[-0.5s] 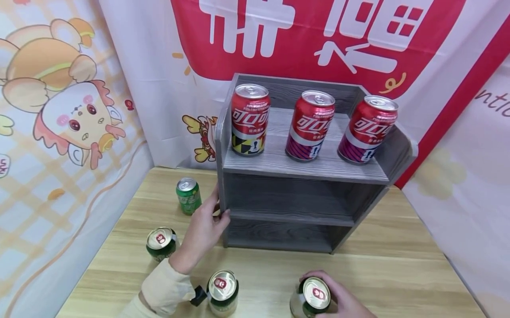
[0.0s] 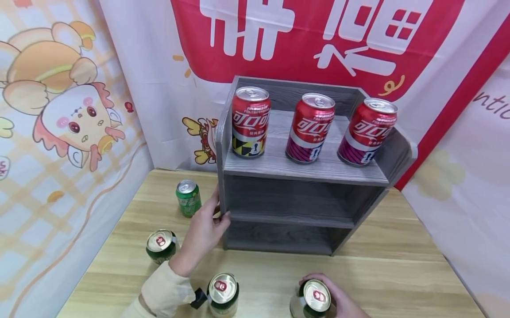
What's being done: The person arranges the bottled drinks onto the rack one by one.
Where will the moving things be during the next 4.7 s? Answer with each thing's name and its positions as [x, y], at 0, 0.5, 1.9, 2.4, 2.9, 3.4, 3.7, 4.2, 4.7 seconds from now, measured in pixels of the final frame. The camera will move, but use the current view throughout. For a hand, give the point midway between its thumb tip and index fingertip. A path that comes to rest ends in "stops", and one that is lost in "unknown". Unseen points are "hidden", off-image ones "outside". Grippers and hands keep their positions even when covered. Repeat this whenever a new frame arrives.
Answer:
green and gold drink can: [310, 301] [309, 301] [307, 286] [309, 282] [314, 271] [315, 255] [313, 247] [310, 229] [303, 216]
right hand: [304, 296] [303, 296] [300, 281] [302, 275] [306, 265] [307, 249] [305, 241] [303, 222] [297, 208]

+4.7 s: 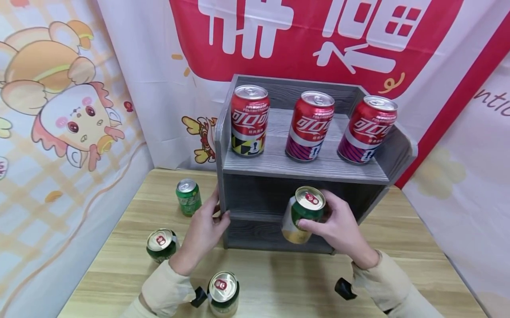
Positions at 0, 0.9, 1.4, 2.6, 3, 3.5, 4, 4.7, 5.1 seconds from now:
green and gold drink can: [303, 215] [282, 202] [269, 198] [252, 195] [249, 194] stops
right hand: [297, 207] [276, 192] [264, 181] [248, 175] [244, 173] [243, 172] [243, 172] [244, 176] [255, 184]

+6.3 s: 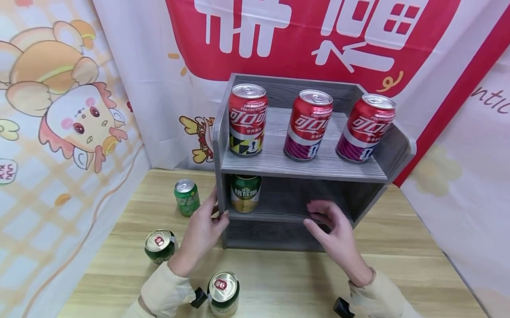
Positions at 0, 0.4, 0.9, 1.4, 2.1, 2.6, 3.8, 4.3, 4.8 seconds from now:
left hand: [220, 196] [221, 196] [220, 196] [221, 197] [221, 197] [221, 197] [213, 254] [222, 277] [226, 285]
right hand: [304, 211] [330, 228] [346, 231] [340, 227] [327, 232] [324, 236] stops

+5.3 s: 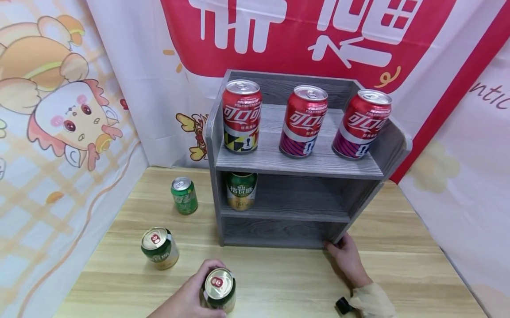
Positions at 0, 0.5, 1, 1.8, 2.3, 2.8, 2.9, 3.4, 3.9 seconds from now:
green and gold drink can: [220, 291] [223, 290] [225, 268] [228, 228] [244, 227] [269, 218] [271, 216] [281, 205] [285, 198]
left hand: [222, 287] [225, 286] [228, 264] [231, 222] [247, 219] [267, 211] [271, 209] [280, 197] [281, 187]

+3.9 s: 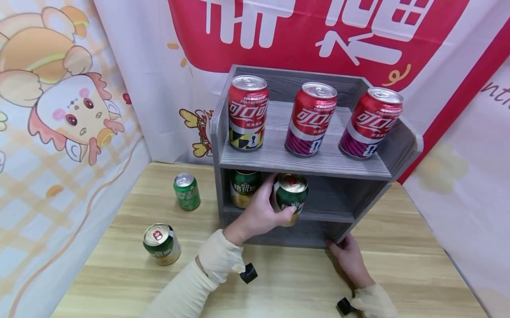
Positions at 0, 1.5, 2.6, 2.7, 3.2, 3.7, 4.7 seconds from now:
green and gold drink can: [290, 198] [296, 191] stops
left hand: [286, 187] [293, 175] [295, 178] [296, 178] [294, 178] [289, 182] [271, 208]

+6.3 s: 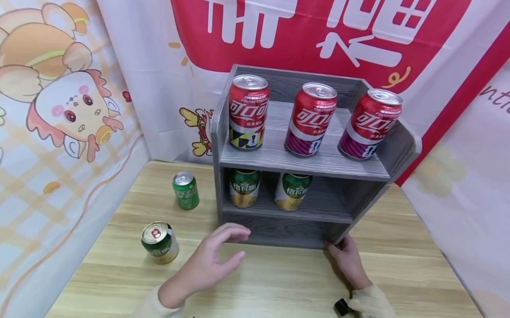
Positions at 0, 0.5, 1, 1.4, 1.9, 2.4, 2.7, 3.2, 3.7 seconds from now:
left hand: [244, 245] [221, 241] [183, 229] [162, 223] [152, 222] [158, 230] [160, 233] stops

